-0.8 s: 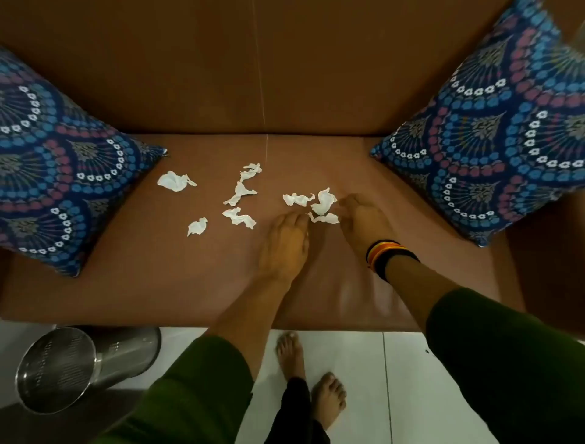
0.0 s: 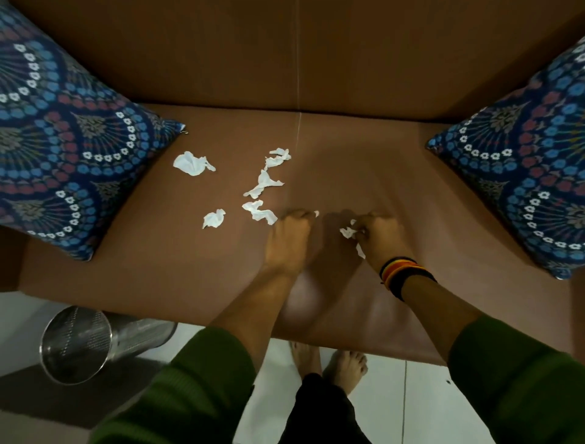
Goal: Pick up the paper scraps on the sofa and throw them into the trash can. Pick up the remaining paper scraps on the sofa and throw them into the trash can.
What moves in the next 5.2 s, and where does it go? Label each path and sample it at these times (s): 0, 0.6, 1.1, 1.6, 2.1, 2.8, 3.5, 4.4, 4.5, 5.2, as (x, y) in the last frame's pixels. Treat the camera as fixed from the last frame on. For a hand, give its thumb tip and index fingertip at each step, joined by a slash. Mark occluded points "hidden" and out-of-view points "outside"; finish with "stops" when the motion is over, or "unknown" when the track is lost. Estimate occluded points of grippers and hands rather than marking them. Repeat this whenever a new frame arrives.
crumpled white paper scraps: (353, 238) (313, 242) (130, 312) (65, 351) hidden hidden hidden hidden hidden hidden
crumpled white paper scrap: (314, 214) (254, 239) (89, 327) (42, 363) hidden hidden hidden hidden hidden hidden
crumpled white paper scrap: (260, 212) (255, 239) (99, 323) (54, 359) hidden hidden hidden hidden hidden hidden
small white paper scrap: (214, 219) (214, 219) (214, 219) (214, 219) (214, 219) (214, 219) (231, 237) hidden hidden hidden
twisted white paper scrap: (262, 185) (262, 185) (262, 185) (262, 185) (262, 185) (252, 195) (268, 170) (264, 173) (261, 175) (185, 244)
crumpled white paper scrap: (278, 157) (278, 157) (278, 157) (278, 157) (278, 157) (278, 157) (278, 155) (280, 155) (278, 156) (201, 240)
large white paper scrap: (192, 164) (192, 164) (192, 164) (192, 164) (192, 164) (192, 164) (192, 164) (192, 164) (192, 164) (130, 278)
left hand: (302, 226)/(310, 216) (237, 245)/(244, 233) (87, 338)/(98, 331) (44, 366)/(49, 362) (53, 333)/(42, 314) (209, 227)/(208, 203) (227, 237)/(225, 215) (184, 214)/(186, 202) (172, 182)/(179, 156) (117, 290)/(123, 288)
right hand: (363, 231)/(357, 223) (316, 237)/(314, 231) (138, 304)/(133, 305) (63, 348)/(65, 333) (75, 323)/(65, 299) (265, 197)/(255, 189) (278, 168)/(270, 162) (267, 176)/(265, 168) (265, 177)/(263, 172) (196, 242)/(187, 244)

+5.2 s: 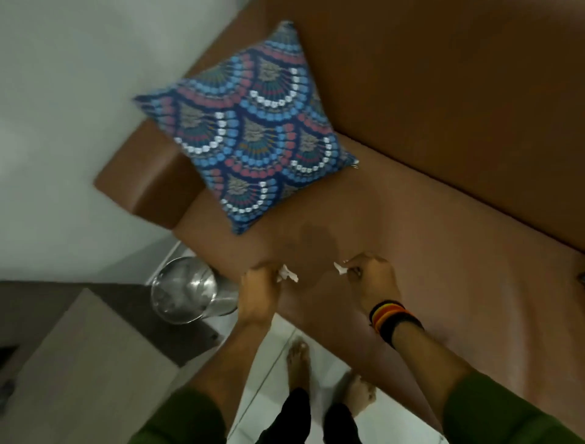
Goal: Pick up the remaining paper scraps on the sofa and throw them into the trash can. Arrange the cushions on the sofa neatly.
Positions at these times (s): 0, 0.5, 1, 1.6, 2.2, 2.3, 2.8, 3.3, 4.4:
twisted white paper scrap: (341, 268) (175, 301) hidden hidden hidden hidden hidden hidden hidden
crumpled white paper scrap: (346, 266) (198, 294) hidden hidden hidden hidden hidden hidden hidden
large white paper scrap: (287, 274) (171, 302) hidden hidden hidden hidden hidden hidden hidden
blue patterned cushion: (251, 133) (251, 133) (251, 133) (251, 133) (247, 120) (244, 119) (282, 113) (412, 135) outside
left hand: (276, 280)/(289, 284) (153, 312)/(161, 304) (167, 303)/(158, 284) (232, 282)/(220, 248) (250, 167)/(207, 161) (246, 154)/(201, 163) (245, 110)/(228, 121) (367, 118)/(326, 109) outside
right hand: (357, 273)/(346, 271) (196, 298)/(192, 298) (195, 319)/(190, 295) (285, 326)/(297, 282) (314, 140)/(328, 128) (301, 115)/(318, 115) (335, 112)/(353, 106) (469, 172)/(489, 177) outside

